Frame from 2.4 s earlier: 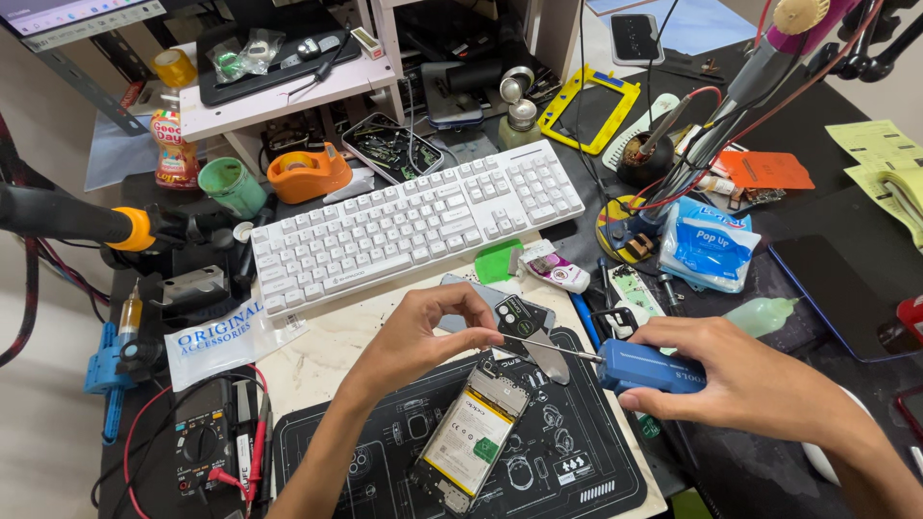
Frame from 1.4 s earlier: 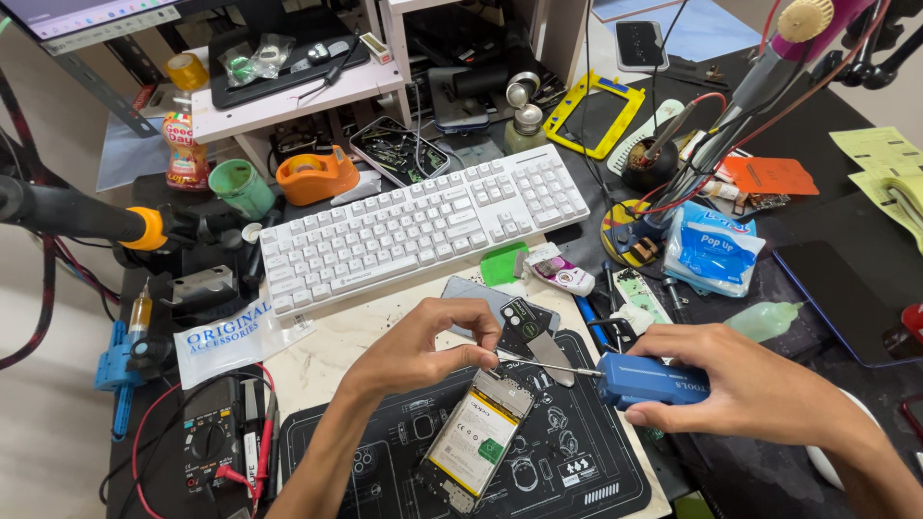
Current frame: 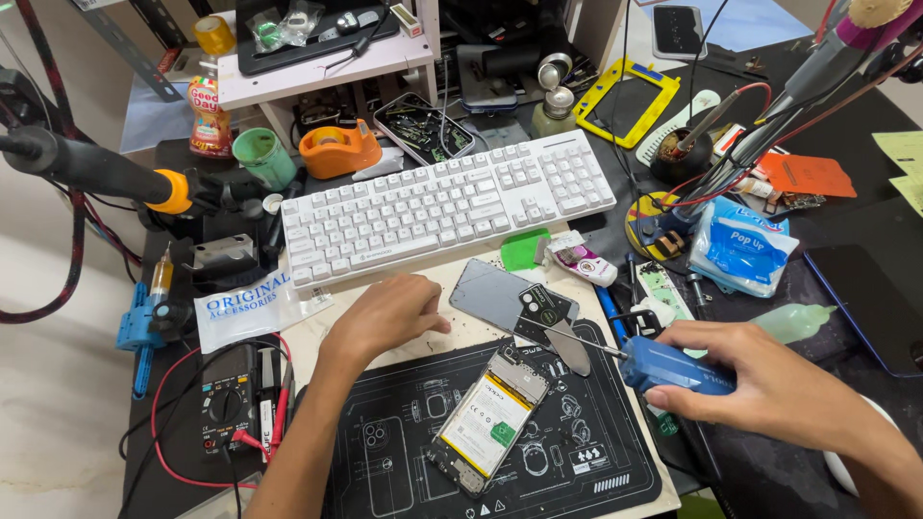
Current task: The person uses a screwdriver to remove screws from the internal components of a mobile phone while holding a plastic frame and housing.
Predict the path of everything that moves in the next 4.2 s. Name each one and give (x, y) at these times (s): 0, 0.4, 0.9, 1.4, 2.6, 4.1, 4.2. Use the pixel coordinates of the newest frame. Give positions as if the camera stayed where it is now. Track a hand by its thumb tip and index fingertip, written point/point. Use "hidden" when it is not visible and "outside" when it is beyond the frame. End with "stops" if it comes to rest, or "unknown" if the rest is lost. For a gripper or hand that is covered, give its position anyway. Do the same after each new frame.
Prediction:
blue electric screwdriver: (669, 371) (661, 378) (659, 376) (681, 360) (666, 329) (659, 355) (663, 353)
grey phone back housing: (498, 297) (498, 297) (498, 297) (498, 297) (511, 304) (482, 344) (486, 348)
left hand: (447, 325)/(414, 319) (514, 350)/(510, 331) (528, 343)/(526, 336) (499, 311)/(498, 309) (503, 321)/(504, 278) (496, 315)/(508, 314) (500, 322)/(509, 316)
right hand: (653, 401)/(663, 378) (638, 411)/(655, 389) (637, 411)/(651, 378) (663, 395)/(676, 367) (637, 352)/(639, 306) (635, 381)/(648, 322) (638, 379)/(658, 320)

